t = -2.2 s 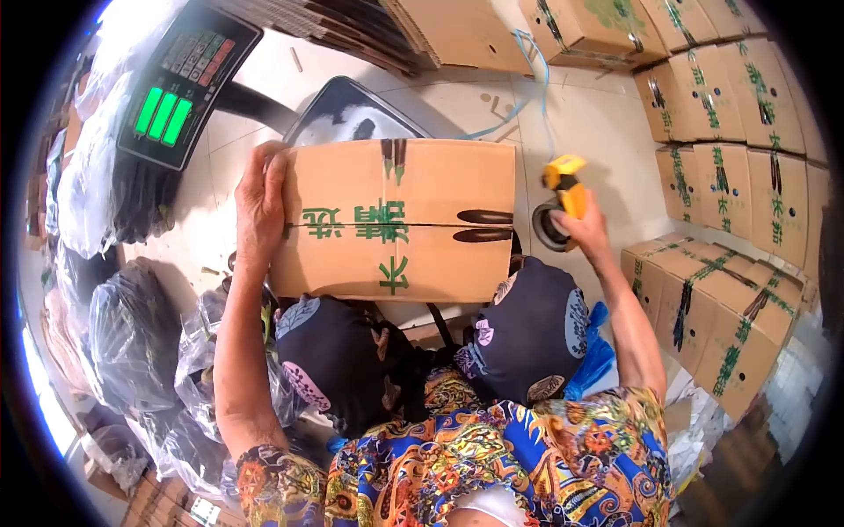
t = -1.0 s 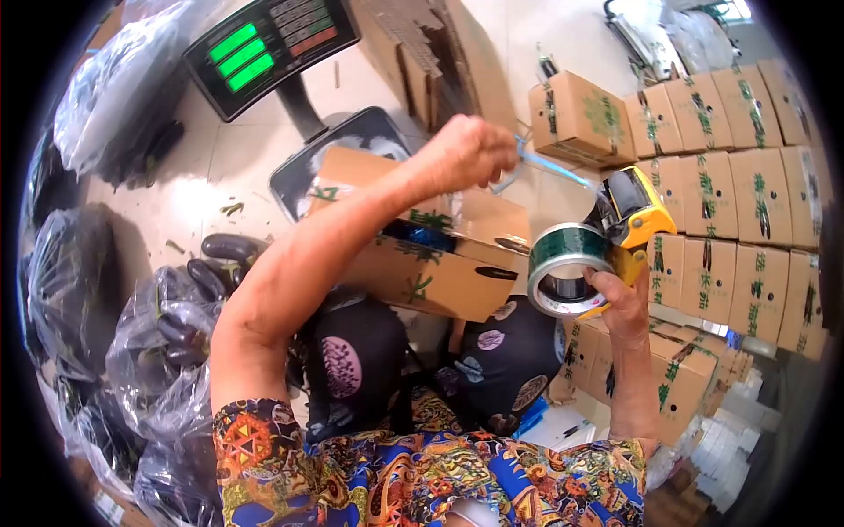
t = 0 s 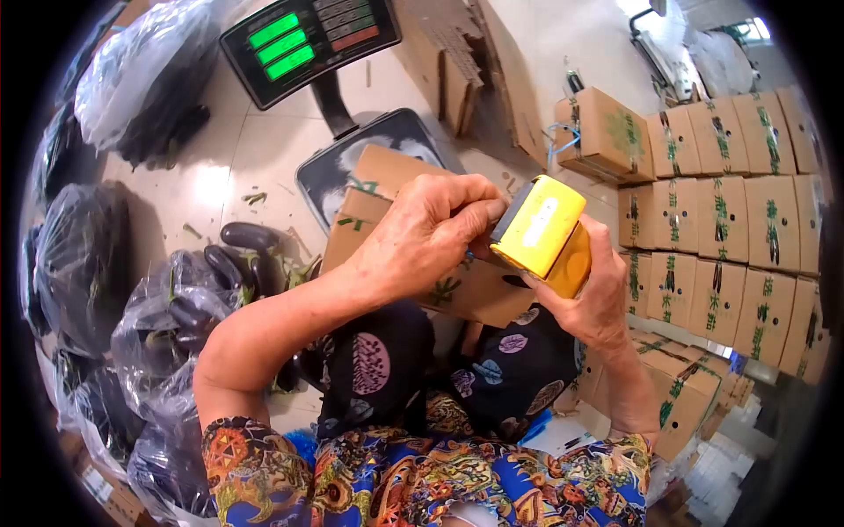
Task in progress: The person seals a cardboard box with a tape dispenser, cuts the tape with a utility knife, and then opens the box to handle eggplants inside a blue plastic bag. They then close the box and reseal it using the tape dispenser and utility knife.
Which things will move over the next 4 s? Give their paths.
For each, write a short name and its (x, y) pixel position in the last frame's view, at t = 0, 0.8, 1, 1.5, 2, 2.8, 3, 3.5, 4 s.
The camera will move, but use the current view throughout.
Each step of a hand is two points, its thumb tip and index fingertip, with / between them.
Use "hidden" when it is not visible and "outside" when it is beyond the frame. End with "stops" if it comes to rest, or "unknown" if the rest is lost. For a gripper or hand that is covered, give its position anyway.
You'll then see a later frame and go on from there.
yellow tape dispenser: (543, 237) (516, 215) (488, 221) (443, 227) (425, 223) (416, 225) (418, 224) (442, 235) (560, 287)
left hand: (502, 203)/(494, 228) (292, 154)/(315, 154) (328, 171)/(347, 174) (263, 175)/(272, 186) (284, 186)/(290, 202) (350, 207)/(348, 206) (354, 175)/(368, 167) (394, 163)/(374, 131) (385, 159)/(368, 130)
right hand: (530, 272)/(568, 218) (510, 247)/(535, 201) (485, 252)/(507, 207) (451, 263)/(468, 213) (437, 256)/(451, 210) (432, 258)/(445, 214) (433, 251)/(446, 209) (473, 263)/(482, 216) (563, 305)/(580, 274)

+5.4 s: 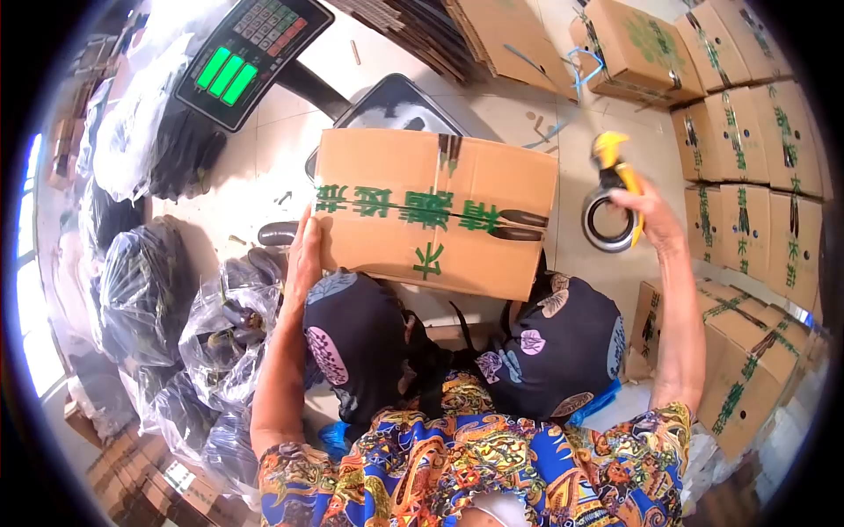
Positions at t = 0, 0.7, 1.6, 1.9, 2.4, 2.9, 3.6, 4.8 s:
cardboard box with green print: (433, 213) (427, 206) (377, 209) (377, 209) (370, 208) (391, 201) (365, 221) (399, 198)
yellow tape dispenser: (613, 194) (510, 220) (384, 217) (388, 222) (399, 212) (393, 217) (532, 221) (541, 199)
left hand: (312, 219)/(313, 200) (315, 110)/(338, 113) (293, 189)/(307, 195) (261, 207)/(273, 215) (350, 194)/(352, 199) (361, 179)/(355, 167) (359, 151)/(334, 112) (357, 150)/(332, 111)
right hand: (613, 196)/(606, 183) (509, 237)/(510, 191) (408, 252)/(400, 192) (416, 251)/(401, 195) (428, 237)/(411, 192) (424, 237)/(407, 192) (558, 244)/(559, 198) (500, 208)/(495, 195)

